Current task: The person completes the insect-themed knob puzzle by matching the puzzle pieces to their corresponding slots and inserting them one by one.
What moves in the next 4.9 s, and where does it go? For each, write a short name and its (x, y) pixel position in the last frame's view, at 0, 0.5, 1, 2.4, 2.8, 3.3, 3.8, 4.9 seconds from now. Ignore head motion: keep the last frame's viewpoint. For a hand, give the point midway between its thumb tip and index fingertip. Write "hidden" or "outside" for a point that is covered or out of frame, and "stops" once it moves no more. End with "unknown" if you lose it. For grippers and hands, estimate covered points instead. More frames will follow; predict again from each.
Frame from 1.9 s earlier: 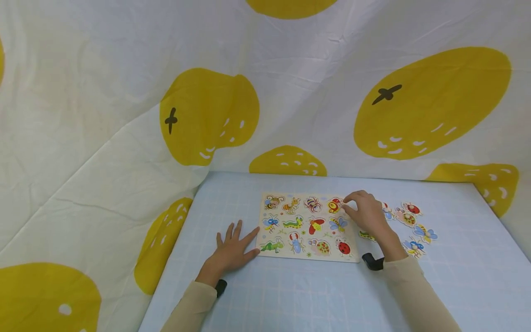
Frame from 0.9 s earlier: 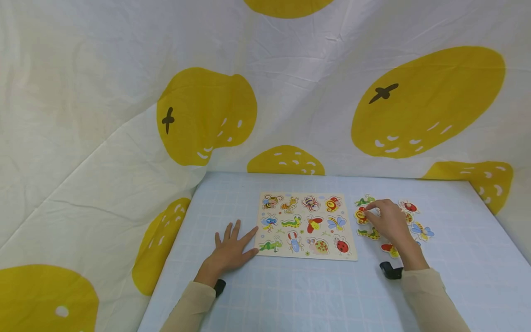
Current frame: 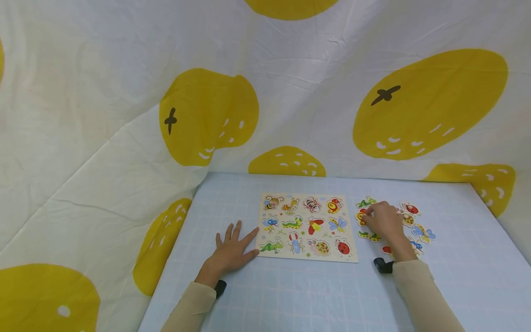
red and yellow snail puzzle piece: (363, 217) (364, 218) (361, 214) (334, 206) stops
right hand: (366, 219) (366, 219) (364, 215) (337, 206) (335, 207) (336, 207) (336, 208) (345, 207)

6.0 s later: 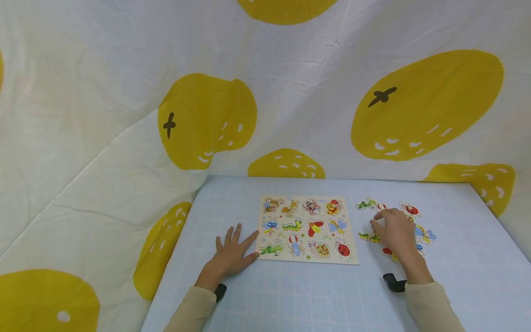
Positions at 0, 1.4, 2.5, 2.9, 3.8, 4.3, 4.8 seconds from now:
blue fly puzzle piece: (419, 247) (416, 248) (414, 248) (409, 240) (347, 223) (326, 219) (309, 220)
right hand: (375, 224) (416, 250) (421, 258) (416, 250) (354, 228) (329, 225) (312, 224)

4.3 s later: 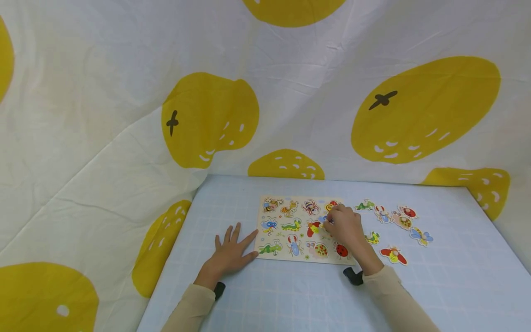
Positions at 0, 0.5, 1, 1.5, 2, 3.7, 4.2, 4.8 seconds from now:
blue fly puzzle piece: (325, 219) (308, 219) (293, 219) (277, 221) (269, 223) stops
right hand: (328, 225) (311, 224) (295, 224) (280, 225) (272, 227) (269, 228) (280, 222) (302, 220)

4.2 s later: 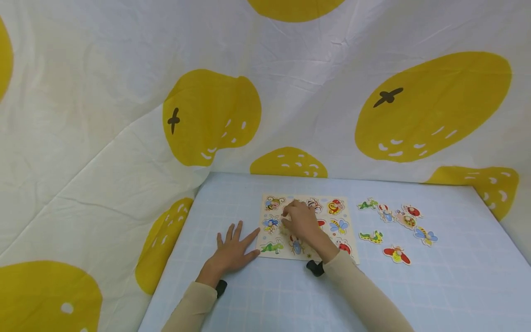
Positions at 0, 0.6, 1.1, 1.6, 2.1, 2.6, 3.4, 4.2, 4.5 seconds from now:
green caterpillar puzzle piece: (372, 237) (372, 237) (372, 237) (372, 237) (372, 237) (372, 237) (371, 236) (366, 234) (356, 232)
right hand: (282, 220) (305, 219) (326, 222) (346, 224) (368, 229) (374, 238) (373, 241) (368, 237) (358, 236)

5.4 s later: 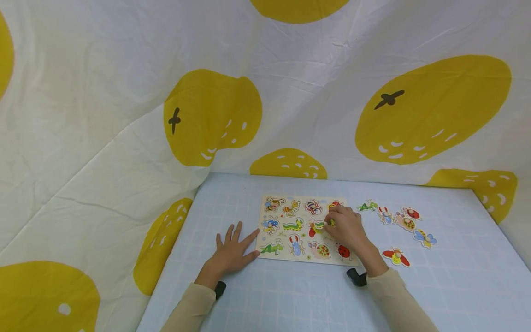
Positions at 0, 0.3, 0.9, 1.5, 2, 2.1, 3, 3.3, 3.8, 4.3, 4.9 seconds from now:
green caterpillar puzzle piece: (324, 224) (314, 223) (298, 222) (292, 225) stops
right hand: (326, 228) (315, 227) (298, 225) (291, 227) (291, 228) (292, 228) (298, 222) (307, 221) (324, 222) (349, 225) (379, 231)

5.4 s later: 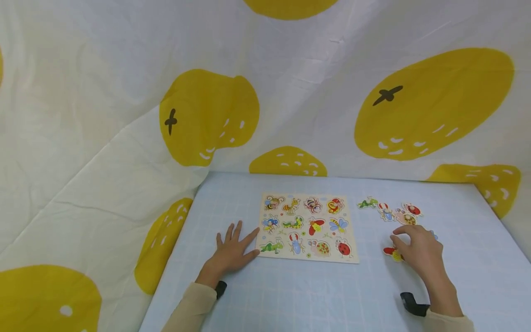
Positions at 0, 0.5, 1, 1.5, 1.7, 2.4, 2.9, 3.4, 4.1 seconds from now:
red-winged firefly puzzle piece: (395, 254) (395, 254) (395, 253) (395, 253) (395, 253) (393, 251) (391, 250) (381, 246) (356, 234)
right hand: (395, 240) (402, 251) (403, 256) (404, 259) (403, 258) (402, 255) (398, 254) (385, 250) (360, 236)

